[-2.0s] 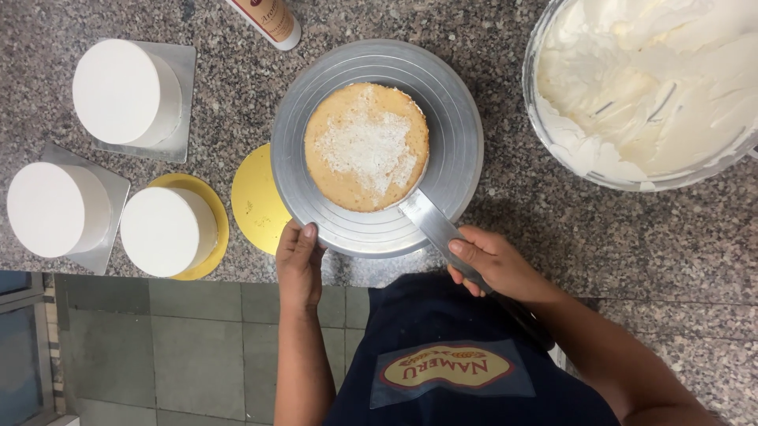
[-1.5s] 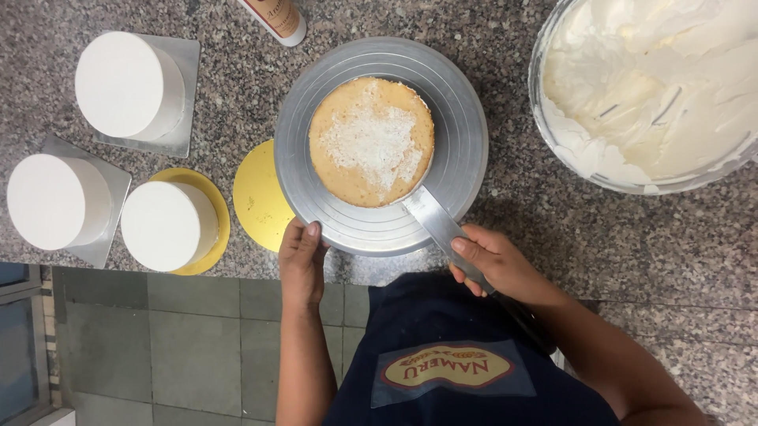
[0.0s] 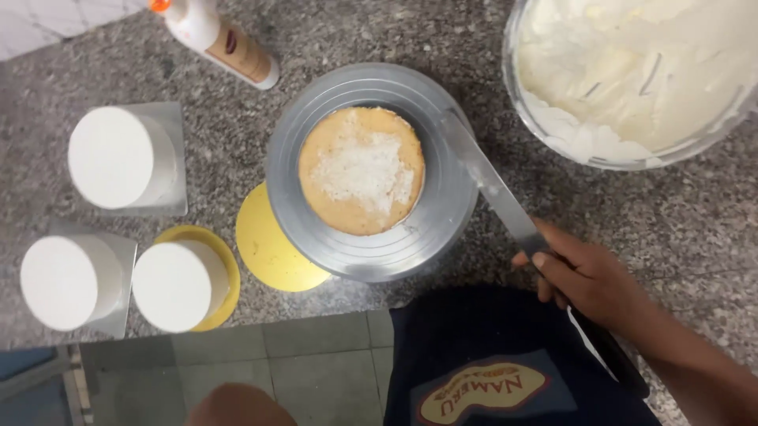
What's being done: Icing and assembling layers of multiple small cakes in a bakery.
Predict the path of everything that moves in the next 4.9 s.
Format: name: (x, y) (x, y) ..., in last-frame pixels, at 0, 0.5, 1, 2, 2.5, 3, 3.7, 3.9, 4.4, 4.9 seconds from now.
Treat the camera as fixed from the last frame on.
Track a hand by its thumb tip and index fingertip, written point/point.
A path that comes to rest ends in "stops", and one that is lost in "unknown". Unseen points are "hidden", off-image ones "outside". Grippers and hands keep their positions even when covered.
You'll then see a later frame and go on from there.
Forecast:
long metal icing spatula with black handle: (539, 248) (520, 247) (523, 252) (559, 281) (507, 267) (502, 268) (552, 249) (539, 254) (547, 259) (545, 255)
round metal cake turntable: (372, 173) (391, 156) (406, 154) (410, 164) (403, 168) (397, 168) (411, 151) (418, 156) (426, 158) (426, 157)
un-iced layered sponge cake: (361, 170) (380, 152) (395, 149) (400, 162) (391, 167) (385, 167) (400, 147) (407, 151) (416, 152) (417, 151)
right hand: (537, 258)/(523, 216) (537, 283)/(524, 236) (538, 287)/(530, 243) (569, 297)/(555, 291) (499, 258)/(488, 272) (495, 258)/(489, 274) (557, 268)/(540, 239) (544, 274)/(540, 236) (550, 280)/(549, 241) (555, 282)/(550, 242)

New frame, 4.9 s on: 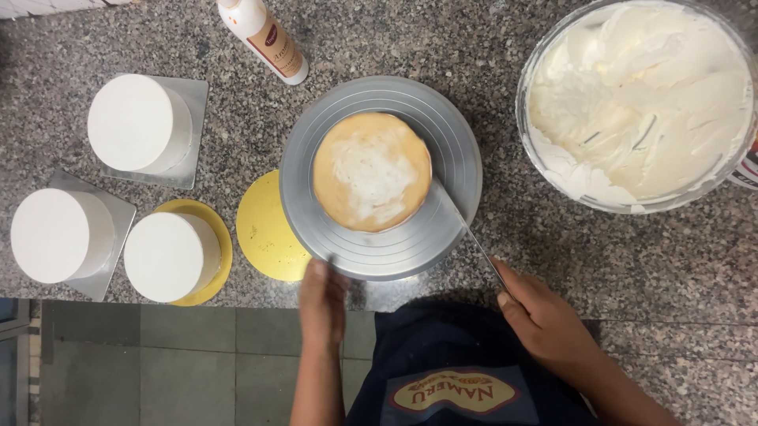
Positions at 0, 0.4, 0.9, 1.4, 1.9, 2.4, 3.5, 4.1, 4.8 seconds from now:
long metal icing spatula with black handle: (494, 272) (493, 272) (497, 277) (513, 318) (461, 294) (461, 293) (474, 281) (477, 280) (480, 283)
round metal cake turntable: (381, 178) (378, 179) (381, 179) (363, 184) (362, 186) (366, 182) (359, 196) (362, 198) (366, 196)
un-iced layered sponge cake: (372, 172) (368, 174) (371, 171) (351, 178) (351, 181) (354, 179) (350, 189) (350, 192) (356, 190)
left hand: (332, 267)/(339, 254) (392, 309)/(390, 286) (371, 289)/(366, 262) (321, 274)/(325, 273) (318, 274)/(323, 272) (321, 274)/(327, 270) (316, 288)/(324, 285) (362, 313)/(363, 301) (348, 301)/(344, 277)
right hand: (503, 298)/(498, 260) (502, 300)/(497, 263) (502, 298)/(499, 261) (517, 319)/(517, 336) (456, 287)/(450, 299) (455, 288)/(448, 303) (484, 307)/(478, 267) stops

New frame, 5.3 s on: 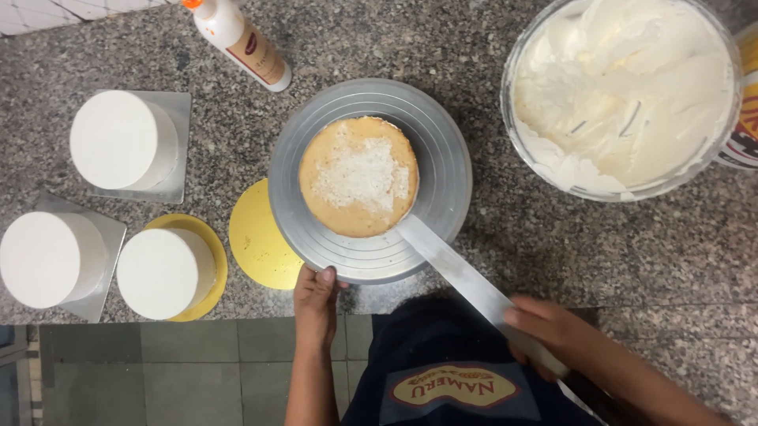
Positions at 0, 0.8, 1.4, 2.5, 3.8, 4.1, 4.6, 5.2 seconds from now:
long metal icing spatula with black handle: (507, 317) (474, 284) (509, 273) (484, 268) (504, 244) (453, 161) (426, 144) (409, 227)
round metal cake turntable: (370, 181) (372, 180) (363, 173) (362, 181) (359, 171) (304, 138) (248, 89) (248, 89)
un-iced layered sponge cake: (358, 176) (363, 174) (351, 167) (352, 174) (346, 163) (281, 128) (215, 73) (215, 73)
left hand: (328, 268)/(333, 258) (322, 266)/(327, 259) (297, 251)/(302, 241) (378, 301)/(380, 289) (342, 259)/(347, 250) (341, 254)/(343, 236) (295, 225)/(279, 220) (289, 222)/(269, 212)
right hand: (505, 304)/(506, 325) (468, 272)/(458, 288) (511, 288)/(502, 296) (493, 289)/(489, 261) (509, 274)/(507, 229) (467, 202)/(453, 162) (426, 178)/(415, 139) (404, 225)/(415, 230)

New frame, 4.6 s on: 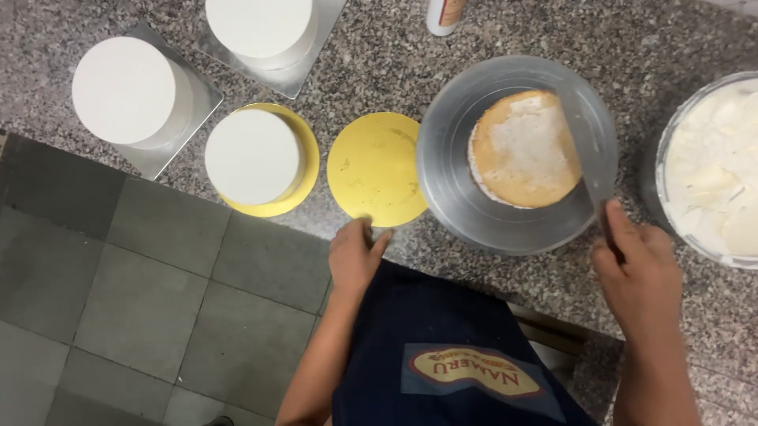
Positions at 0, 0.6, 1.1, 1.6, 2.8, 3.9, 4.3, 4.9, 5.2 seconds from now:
long metal icing spatula with black handle: (606, 219) (496, 259) (473, 238) (461, 226) (482, 236) (477, 275) (574, 233) (594, 226) (582, 214)
empty round gold cake board: (384, 169) (384, 169) (384, 169) (384, 169) (384, 169) (407, 162) (381, 135) stops
left hand: (387, 235)/(369, 224) (382, 230)/(362, 214) (379, 227)/(363, 211) (379, 229)/(354, 205) (365, 224)/(353, 200) (375, 219)/(357, 192) (385, 199)/(347, 172) (377, 199)/(354, 178) (369, 199)/(347, 180)
right hand: (590, 248)/(597, 211) (495, 258)/(499, 262) (476, 250)/(478, 254) (463, 233)/(467, 244) (486, 239)/(491, 244) (485, 280)/(493, 293) (578, 272)/(573, 254) (600, 260)/(604, 225) (588, 255)/(590, 221)

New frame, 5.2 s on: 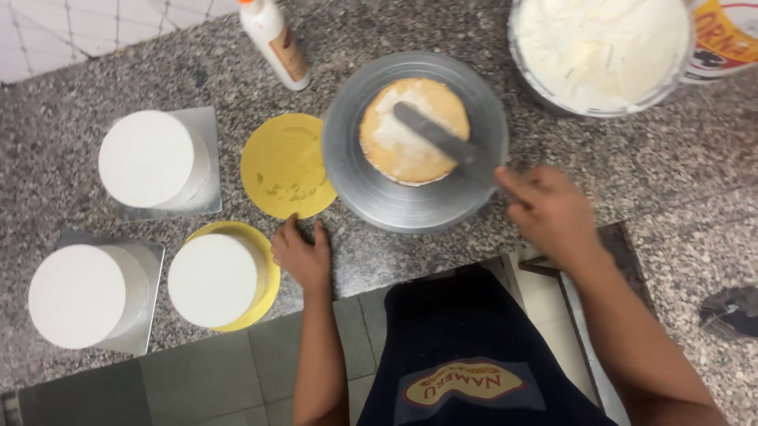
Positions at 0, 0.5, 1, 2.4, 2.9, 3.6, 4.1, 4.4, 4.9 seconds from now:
long metal icing spatula with black handle: (491, 172) (622, 288) outside outside (678, 354) (627, 361) (580, 244) (563, 194) (622, 103)
dark wiping cloth: (731, 315) (731, 315) (738, 371) (704, 309) outside (463, 231) (325, 213) (295, 182) (308, 183)
left hand: (321, 225)/(295, 215) (460, 271)/(454, 250) (684, 375)/(678, 356) (723, 338)/(710, 282) (735, 315)/(740, 283) (452, 202)/(433, 186) (315, 172)/(286, 158) (275, 150)/(259, 141) (285, 165)/(303, 173)
right hand: (513, 206)/(499, 176) (633, 315)/(604, 292) outside outside (679, 385)/(673, 372) (644, 403)/(633, 386) (591, 283)/(581, 263) (554, 244)/(554, 219) (611, 152)/(606, 154)

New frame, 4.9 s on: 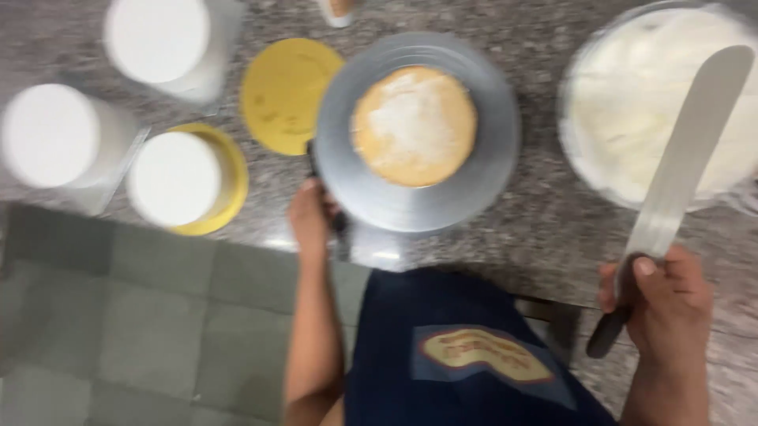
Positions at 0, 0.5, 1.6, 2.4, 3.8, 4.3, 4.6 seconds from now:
long metal icing spatula with black handle: (661, 219) outside (658, 224) (655, 166) (662, 182) (662, 191) (670, 208)
large bowl of whipped cream: (666, 104) (666, 104) (577, 131) (574, 135) (569, 142) (572, 148) (567, 154)
left hand: (311, 186)/(325, 194) (465, 222)/(470, 212) (508, 186)/(502, 185) (538, 217)/(506, 137) (522, 225)/(486, 141) (529, 226)/(508, 149) (523, 224)/(515, 156)
right hand: (639, 263)/(633, 262) outside (694, 224)/(670, 220) (617, 194)/(595, 165) (619, 203)/(594, 188) (626, 211)/(611, 196) (639, 226)/(619, 214)

